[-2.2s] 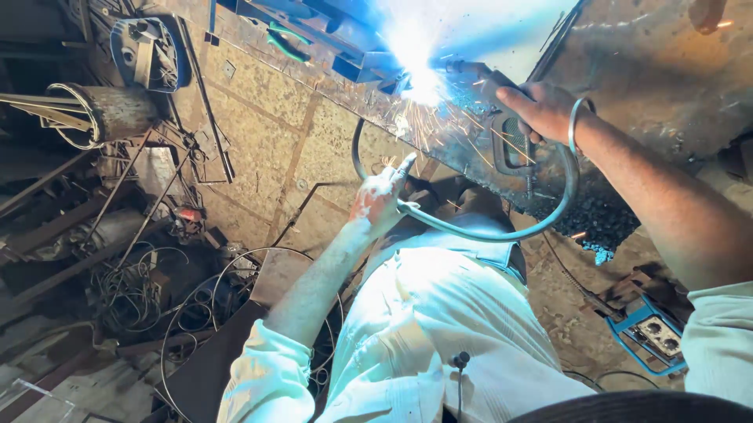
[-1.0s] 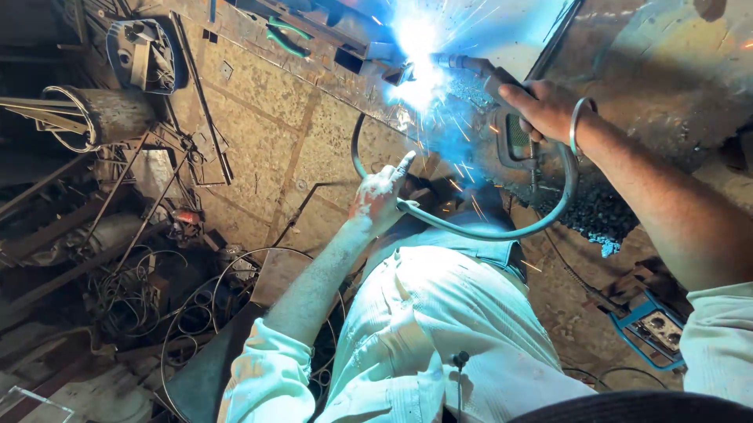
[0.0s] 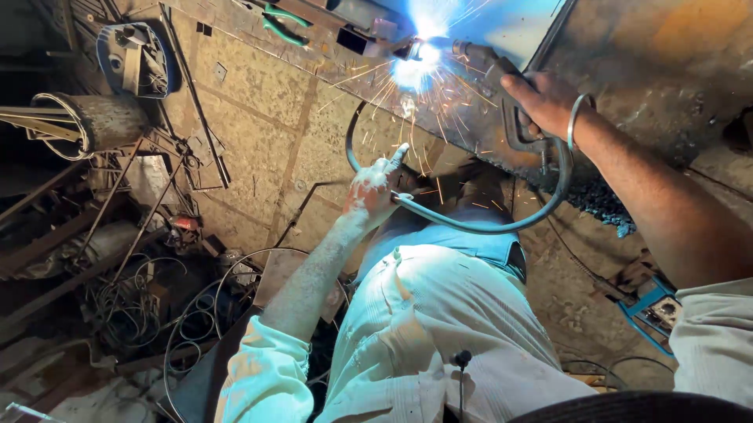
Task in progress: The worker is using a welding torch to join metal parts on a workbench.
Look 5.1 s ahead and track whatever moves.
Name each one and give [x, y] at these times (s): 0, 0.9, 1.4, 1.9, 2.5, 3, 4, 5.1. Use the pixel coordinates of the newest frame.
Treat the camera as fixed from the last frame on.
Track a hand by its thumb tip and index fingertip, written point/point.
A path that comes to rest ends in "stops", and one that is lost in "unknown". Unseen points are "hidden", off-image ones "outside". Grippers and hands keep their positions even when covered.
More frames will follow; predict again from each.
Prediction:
black welding torch with cable: [506, 75] [534, 82] [552, 82] [550, 91] [552, 92] [551, 95] [606, 151] [495, 139]
left hand: [407, 197]/[398, 154] [379, 176]/[380, 122] [378, 176]/[378, 123] [378, 177]/[377, 122] [379, 176]/[378, 121] [376, 174]/[377, 119] [372, 144]/[376, 128] [491, 108]/[490, 93]
right hand: [504, 82]/[516, 107] [536, 81]/[529, 108] [548, 75]/[539, 106] [554, 82]/[542, 112] [554, 83]/[543, 110] [555, 85]/[546, 112] [647, 154]/[587, 144] [481, 154]/[485, 150]

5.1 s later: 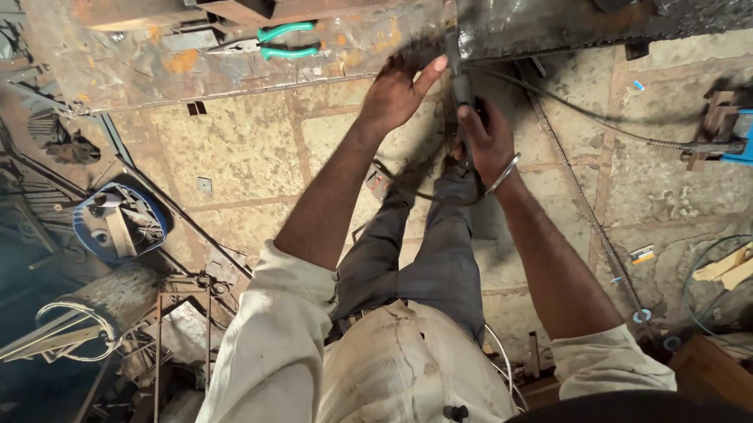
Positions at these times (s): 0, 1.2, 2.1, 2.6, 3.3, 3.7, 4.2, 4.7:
black welding torch with cable: [461, 88] [446, 69] [459, 79] [453, 70] stops
left hand: [439, 64]/[423, 54] [426, 50]/[414, 65] [446, 77]/[423, 82] [437, 67]/[420, 75] [437, 68]/[428, 75] [438, 71]/[423, 78] [438, 69]/[421, 75] [437, 72]/[416, 76]
right hand: [461, 109]/[458, 105] [438, 84]/[456, 85] [456, 96]/[457, 104] [450, 84]/[458, 99] stops

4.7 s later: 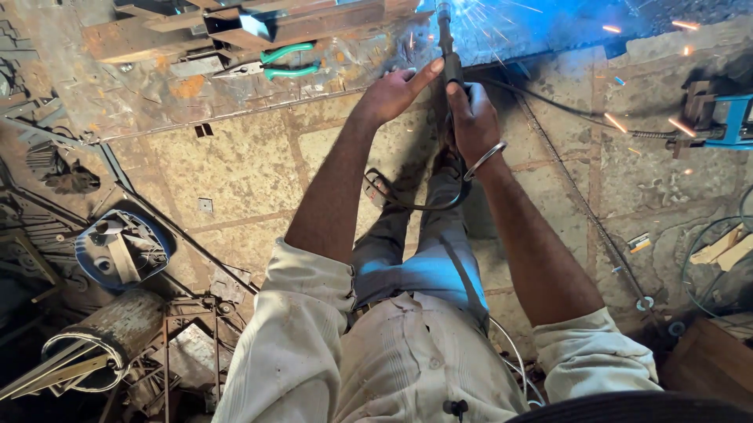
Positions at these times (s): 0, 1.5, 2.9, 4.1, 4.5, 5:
black welding torch with cable: [453, 68] [453, 68] [464, 72] [456, 77] [547, 95] outside
left hand: [437, 68]/[416, 76] [437, 65]/[414, 76] [452, 73]/[408, 102] [450, 74]/[403, 97] [439, 68]/[403, 83] [410, 94]/[402, 75]
right hand: [451, 83]/[454, 94] [452, 83]/[453, 96] [464, 80]/[457, 103] [465, 82]/[455, 101] [561, 100]/[536, 103] outside

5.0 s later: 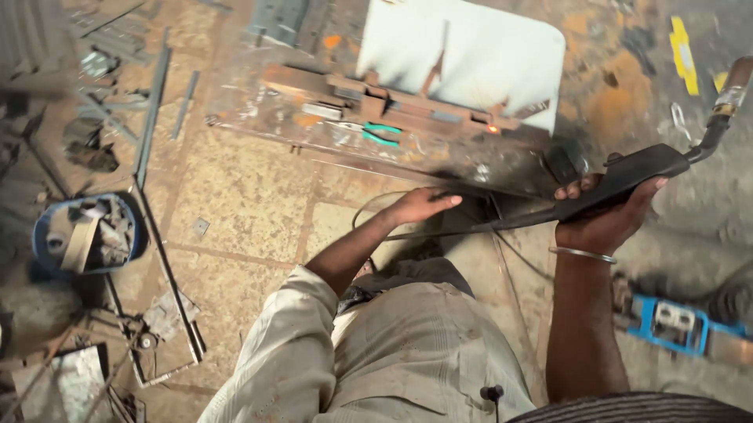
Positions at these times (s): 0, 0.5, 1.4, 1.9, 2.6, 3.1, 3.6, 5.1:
black welding torch with cable: [635, 172] [536, 76] [384, 61] [394, 49] [394, 49] [394, 49] [394, 49] hidden
dark square metal tube: hidden hidden hidden hidden [547, 147] [560, 134] [526, 159] hidden
left hand: [456, 201]/[446, 191] [407, 185]/[401, 173] [356, 170]/[359, 164] [332, 119]/[335, 109] [326, 100]/[315, 61] [327, 105]/[315, 91] [354, 105]/[356, 120] [414, 151]/[416, 136]
right hand: [667, 189]/[610, 163] [573, 69]/[520, 65] [374, 64]/[381, 66] [434, 30]/[447, 4] [548, 160]/[556, 163] [562, 167]/[571, 167] [516, 169]/[523, 163] [366, 185]/[380, 178]

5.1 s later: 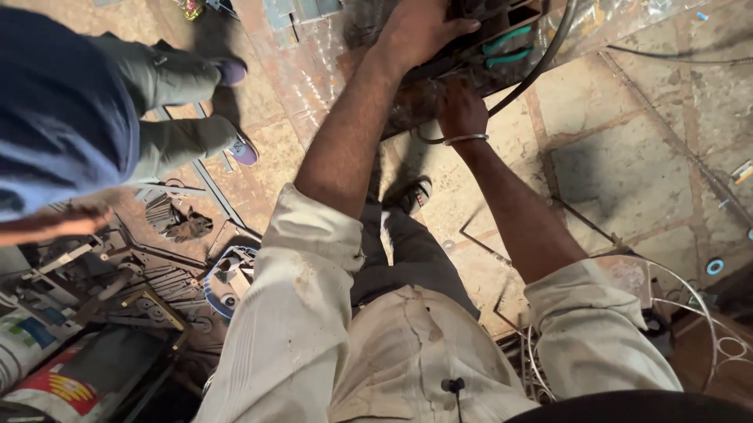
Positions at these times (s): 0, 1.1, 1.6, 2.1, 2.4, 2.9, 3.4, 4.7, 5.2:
dark square metal tube: hidden [485, 89] outside outside [486, 0] [488, 1] [479, 7] outside outside
left hand: [473, 26]/outside [479, 42]/[464, 16] [482, 36]/[465, 16] [481, 38]/[467, 17] [481, 39]/[466, 21] [481, 41]/[465, 21] [483, 40]/[464, 22] [487, 35]/[479, 11] [481, 39]/[473, 13]
right hand: [434, 100]/[444, 81] [483, 102]/[490, 90] [512, 6]/outside [488, 12]/outside [490, 13]/outside [491, 17]/outside [490, 17]/outside [509, 5]/outside outside

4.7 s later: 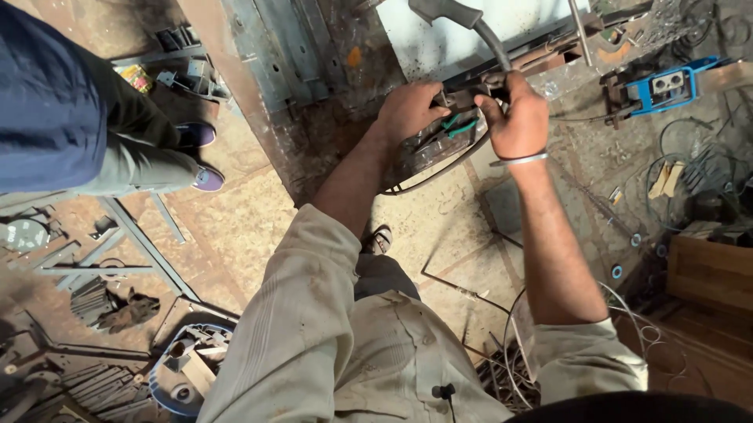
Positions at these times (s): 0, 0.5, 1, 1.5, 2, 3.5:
dark square metal tube: [473, 92] [487, 88] [489, 215] [483, 236] [498, 161] [441, 107]
left hand: [448, 114]/[438, 96] [443, 118]/[434, 97] [447, 96]/[427, 96] [441, 117]/[421, 107] [435, 117]/[424, 98] [439, 119]/[433, 99]
right hand: [473, 99]/[497, 85] [485, 88]/[505, 80] [489, 214]/[498, 216] [484, 236]/[492, 237] [487, 162]/[503, 157] [440, 109]/[456, 90]

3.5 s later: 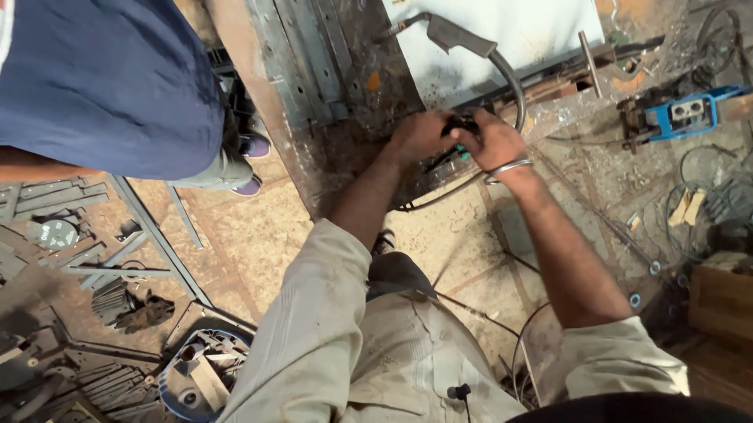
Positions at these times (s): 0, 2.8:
black welding torch with cable: [456, 36] [489, 184]
right hand: [460, 127]/[476, 109] [473, 180]/[451, 190]

